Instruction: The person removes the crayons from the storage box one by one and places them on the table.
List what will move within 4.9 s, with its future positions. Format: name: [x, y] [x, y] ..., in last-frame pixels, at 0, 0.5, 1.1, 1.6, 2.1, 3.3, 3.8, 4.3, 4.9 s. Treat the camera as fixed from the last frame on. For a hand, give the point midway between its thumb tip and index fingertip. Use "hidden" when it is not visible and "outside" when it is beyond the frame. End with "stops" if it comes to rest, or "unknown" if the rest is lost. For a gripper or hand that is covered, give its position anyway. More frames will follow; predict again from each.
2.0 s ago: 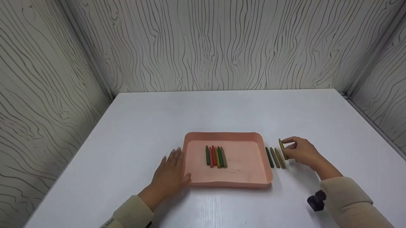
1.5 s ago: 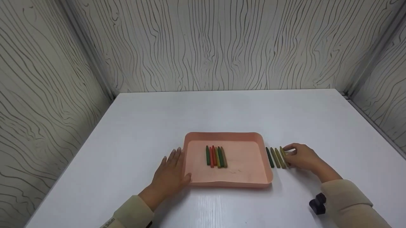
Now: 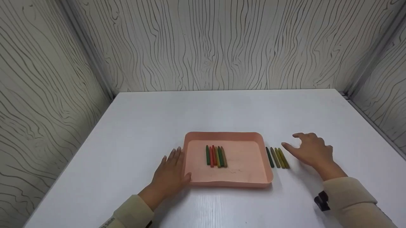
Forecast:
olive-brown crayon: [224, 156] [224, 156] [224, 156] [224, 156] [224, 156] [224, 157] [225, 156] [230, 150] [251, 138]
right hand: [293, 145] [288, 136] [274, 134] [255, 140] [239, 147] [229, 159] [228, 161] [233, 151] [256, 140]

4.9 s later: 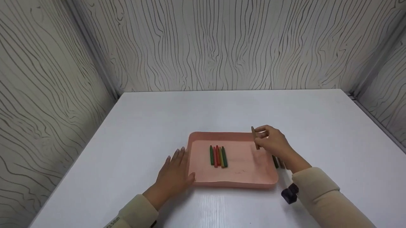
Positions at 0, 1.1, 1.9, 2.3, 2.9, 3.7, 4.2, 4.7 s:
olive-brown crayon: [256, 138] [292, 153] [292, 159] stops
right hand: [260, 140] [296, 156] [296, 161] [300, 155] [303, 140] [280, 129] [260, 131] [248, 137]

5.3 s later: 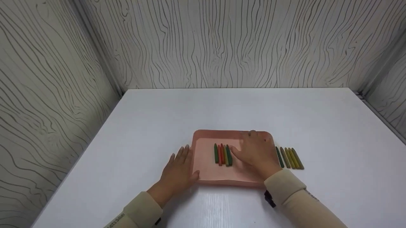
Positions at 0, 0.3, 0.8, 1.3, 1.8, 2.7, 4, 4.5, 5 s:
green crayon: [229, 155] [229, 155] [229, 155] [231, 156] [237, 147] [280, 140] [301, 158] stops
right hand: [241, 146] [238, 152] [236, 159] [235, 161] [242, 148] [284, 141] [304, 159] [309, 155] [314, 140]

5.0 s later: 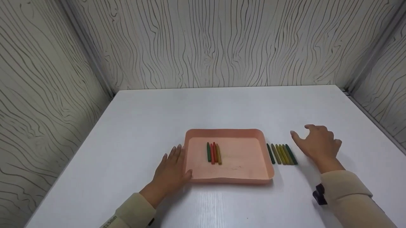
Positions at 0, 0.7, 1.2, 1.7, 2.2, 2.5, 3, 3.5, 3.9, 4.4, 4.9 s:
mustard-yellow crayon: [219, 154] [219, 154] [219, 154] [219, 154] [219, 154] [219, 154] [219, 154] [219, 153] [220, 152] [232, 142] [257, 136]
right hand: [303, 135] [286, 122] [264, 124] [246, 132] [232, 141] [228, 145] [225, 154] [225, 158] [224, 154] [236, 143] [261, 136]

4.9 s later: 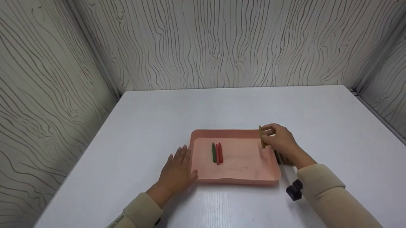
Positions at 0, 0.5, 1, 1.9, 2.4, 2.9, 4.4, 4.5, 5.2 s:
mustard-yellow crayon: [262, 137] [286, 140] [299, 149] [302, 156] stops
right hand: [266, 137] [290, 141] [302, 151] [305, 155] [309, 144] [304, 133] [242, 137] [239, 139] [229, 150]

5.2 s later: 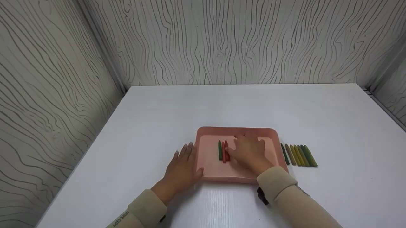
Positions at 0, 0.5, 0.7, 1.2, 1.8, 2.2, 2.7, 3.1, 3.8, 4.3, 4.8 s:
red crayon: [227, 151] [227, 151] [227, 151] [228, 150] [251, 139] [277, 135] [302, 139] [314, 148] [314, 156] stops
right hand: [235, 148] [233, 154] [232, 155] [233, 153] [255, 141] [282, 137] [307, 142] [317, 150] [317, 158] [321, 151] [320, 140]

